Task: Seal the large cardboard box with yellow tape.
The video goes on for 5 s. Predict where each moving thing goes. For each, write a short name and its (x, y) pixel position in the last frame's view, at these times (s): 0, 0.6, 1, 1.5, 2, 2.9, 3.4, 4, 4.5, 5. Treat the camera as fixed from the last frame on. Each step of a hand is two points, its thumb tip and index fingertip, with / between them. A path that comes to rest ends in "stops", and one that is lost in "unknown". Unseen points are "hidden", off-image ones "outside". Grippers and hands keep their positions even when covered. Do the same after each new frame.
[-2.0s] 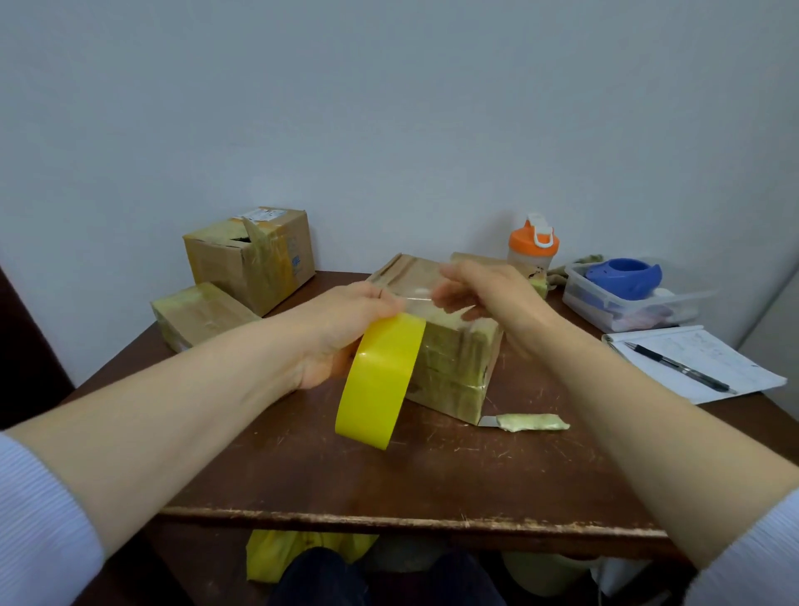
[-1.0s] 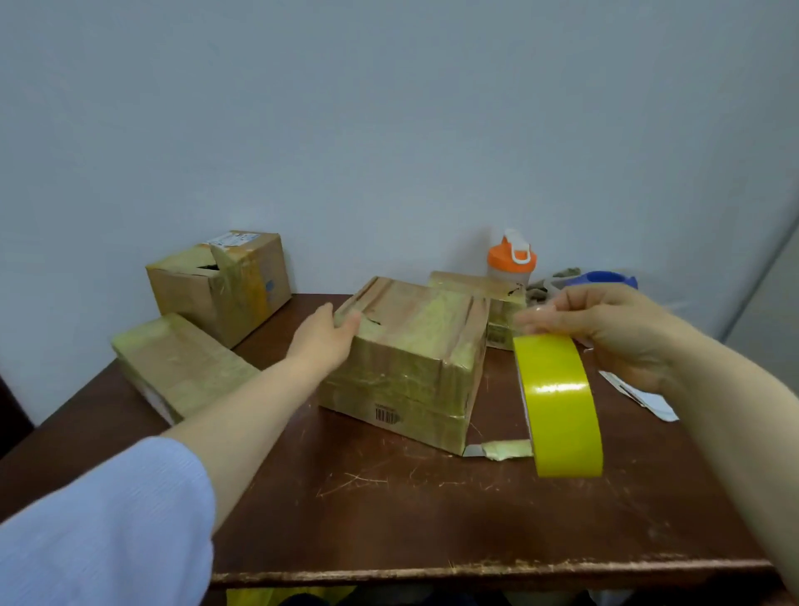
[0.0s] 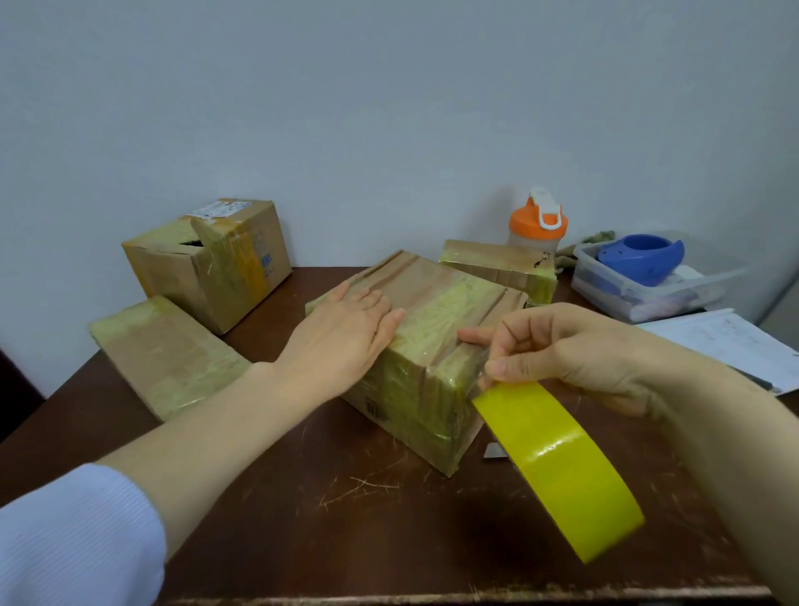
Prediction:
yellow tape roll: (558, 469) (579, 450) (565, 346) (415, 393) (517, 465) (507, 399) (490, 335) (489, 340) (500, 323) (575, 429)
large taped cardboard box: (416, 356) (404, 364) (404, 364) (426, 362) (486, 354) (485, 360) (485, 360) (479, 353) (427, 373) (436, 379)
left hand: (403, 308)/(397, 290) (558, 330)/(558, 333) (538, 174)/(512, 210) (356, 289)/(360, 294) (426, 377)/(430, 411) (455, 258)/(440, 260) (436, 268)/(433, 266) (452, 264)/(451, 274) (397, 273)/(393, 293) (389, 274)/(385, 283)
right hand: (486, 387)/(496, 383) (542, 318)/(530, 331) (620, 283)/(566, 271) (390, 370)/(366, 362) (521, 443)/(484, 420) (496, 361)/(445, 353) (484, 268)/(439, 294) (496, 275)/(444, 299) (514, 253)/(478, 281) (543, 389)/(541, 374)

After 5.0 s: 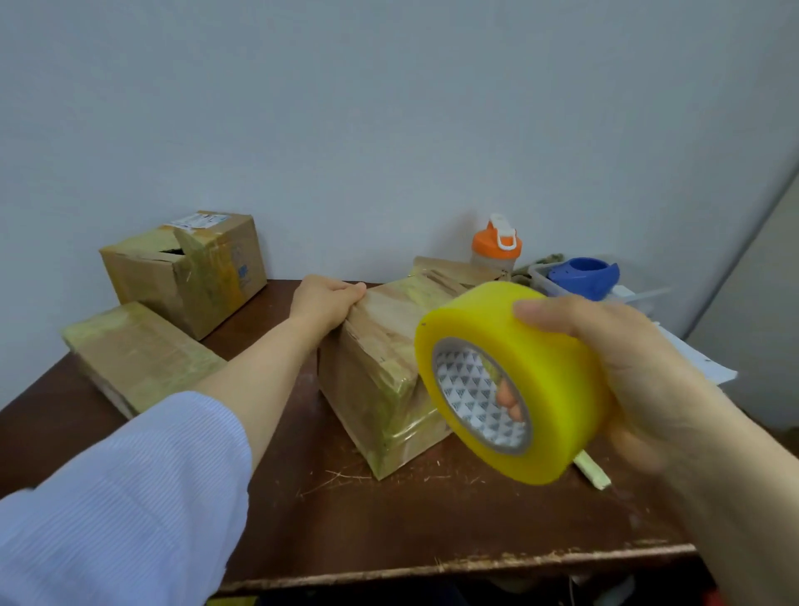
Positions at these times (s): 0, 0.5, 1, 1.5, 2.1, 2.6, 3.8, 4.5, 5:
yellow tape roll: (509, 381) (543, 485) (481, 467) (481, 464) (479, 465) (521, 320) (495, 496) (471, 492) (470, 485)
large taped cardboard box: (406, 369) (425, 364) (431, 369) (430, 365) (426, 364) (425, 393) (435, 369) (446, 356) (442, 364)
left hand: (363, 283)/(360, 291) (363, 283)/(364, 296) (445, 319)/(389, 282) (434, 318)/(380, 274) (383, 294)/(356, 277) (375, 342)/(376, 359) (346, 285)/(371, 290) (477, 358)/(435, 289) (367, 287)/(368, 312)
right hand: (486, 351)/(486, 344) (510, 447)/(506, 461) (461, 414)/(466, 456) (461, 413)/(458, 453) (463, 415)/(451, 445) (562, 291)/(490, 279) (468, 441)/(462, 497) (435, 417)/(435, 477) (441, 415)/(433, 468)

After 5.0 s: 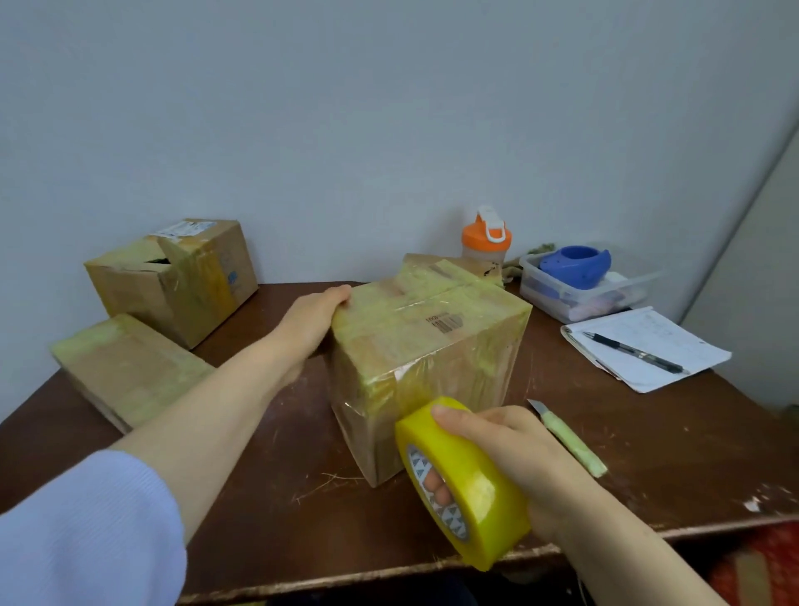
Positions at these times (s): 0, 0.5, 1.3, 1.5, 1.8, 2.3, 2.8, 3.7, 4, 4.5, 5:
yellow tape roll: (461, 482) (389, 289) (440, 370) (465, 447) (452, 493) (455, 487) (454, 487) (373, 249) (426, 288) (467, 472) (453, 498)
large taped cardboard box: (427, 362) (407, 382) (411, 370) (412, 367) (416, 369) (418, 366) (420, 367) (412, 374) (420, 372) (428, 362) (434, 360)
left hand: (354, 287)/(358, 312) (308, 286)/(332, 305) unknown
right hand: (429, 414)/(425, 466) (368, 242)/(357, 266) (395, 300)/(397, 344) (422, 380)/(424, 437) (423, 435)/(421, 483) (416, 424)/(421, 481) (422, 429)/(416, 471) (355, 206)/(353, 242) (381, 199)/(380, 247) (436, 405)/(432, 474) (413, 425)/(418, 485)

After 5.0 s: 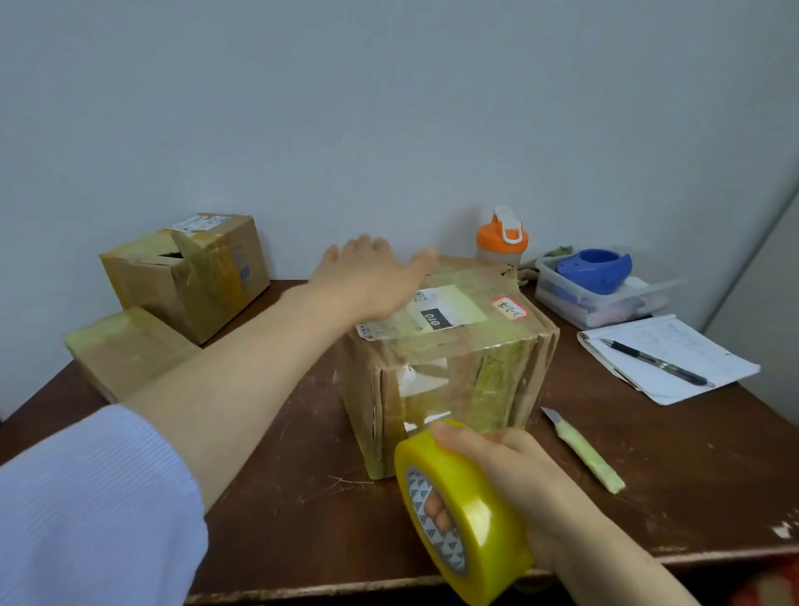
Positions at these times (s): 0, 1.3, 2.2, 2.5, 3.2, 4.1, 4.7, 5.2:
yellow tape roll: (463, 511) (452, 341) (480, 389) (478, 444) (466, 522) (466, 529) (487, 479) (458, 342)
large taped cardboard box: (447, 365) (417, 389) (411, 383) (421, 380) (449, 379) (449, 376) (447, 366) (401, 333)
left hand: (420, 260)/(375, 257) (334, 344)/(348, 360) (347, 296)/(364, 294) (356, 294)/(373, 295) (451, 318)/(398, 282) (478, 365)/(434, 318) (441, 333)/(387, 287) (390, 293)/(378, 276)
right hand: (423, 433)/(426, 495) (452, 324)/(419, 317) (456, 296)/(432, 344) (454, 362)/(427, 420) (433, 440)/(420, 503) (426, 447)/(418, 490) (468, 400)/(451, 454) (456, 293)/(423, 314)

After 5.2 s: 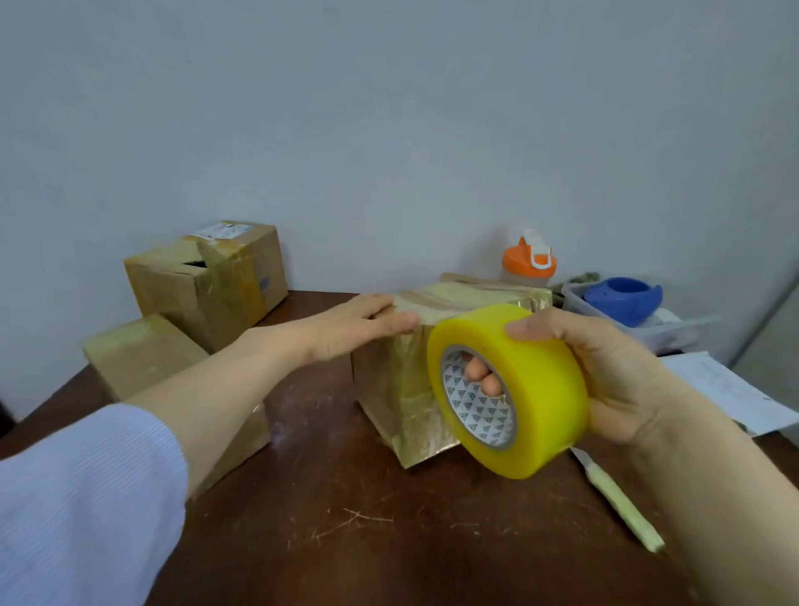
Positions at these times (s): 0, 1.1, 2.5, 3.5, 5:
yellow tape roll: (507, 390) (488, 325) (438, 455) (479, 383) (496, 469)
large taped cardboard box: (437, 369) (425, 349) (451, 346) (446, 356) (449, 379)
left hand: (429, 326)/(407, 300) (376, 258)/(394, 264) (458, 300)/(412, 263) (390, 251)/(394, 283) (357, 297)/(356, 326)
right hand: (506, 335)/(468, 355) (478, 258)/(469, 295) (414, 395)/(408, 431) (473, 322)/(442, 335) (444, 372)/(426, 371)

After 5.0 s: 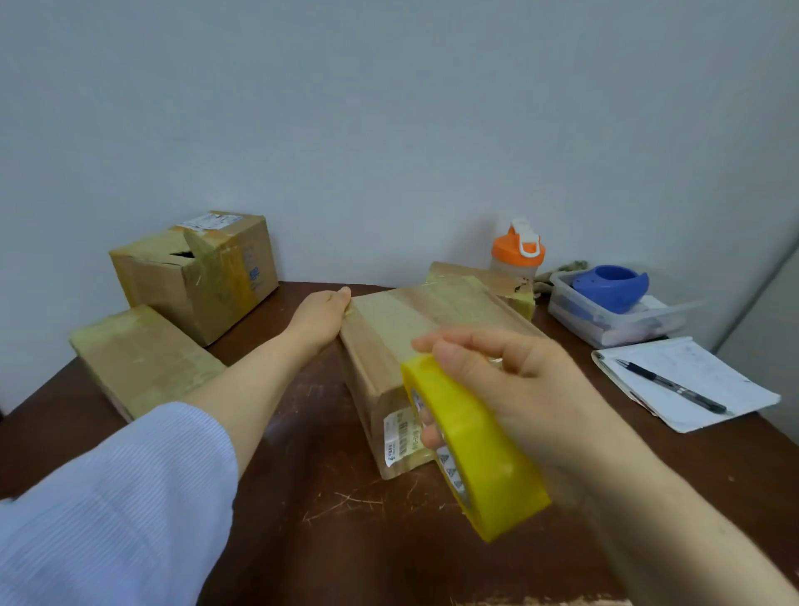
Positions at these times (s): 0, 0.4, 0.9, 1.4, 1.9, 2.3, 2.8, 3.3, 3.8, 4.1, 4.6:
yellow tape roll: (476, 445) (480, 516) (475, 503) (474, 500) (518, 475) (425, 286) (466, 319) (521, 532) (481, 539) (479, 528) (468, 509)
large taped cardboard box: (437, 365) (442, 369) (439, 367) (443, 368) (446, 371) (437, 384) (433, 385) (442, 369) (453, 370) (460, 375) (451, 370)
left hand: (345, 285)/(345, 314) (349, 284)/(350, 313) (449, 322)/(407, 290) (452, 385)/(440, 315) (412, 333)/(418, 324) (346, 264)/(362, 247) (366, 305)/(370, 257) (360, 301)/(366, 263) (460, 313)/(412, 275) (476, 344)/(422, 293) (425, 384)/(425, 329)
right hand: (427, 353)/(408, 352) (434, 426)/(418, 426) (428, 414)/(413, 421) (430, 405)/(416, 418) (468, 429)/(440, 371) (400, 212)/(404, 171) (435, 221)/(412, 204) (471, 446)/(452, 426) (423, 456)/(421, 453) (425, 441)/(421, 437) (421, 427)/(417, 422)

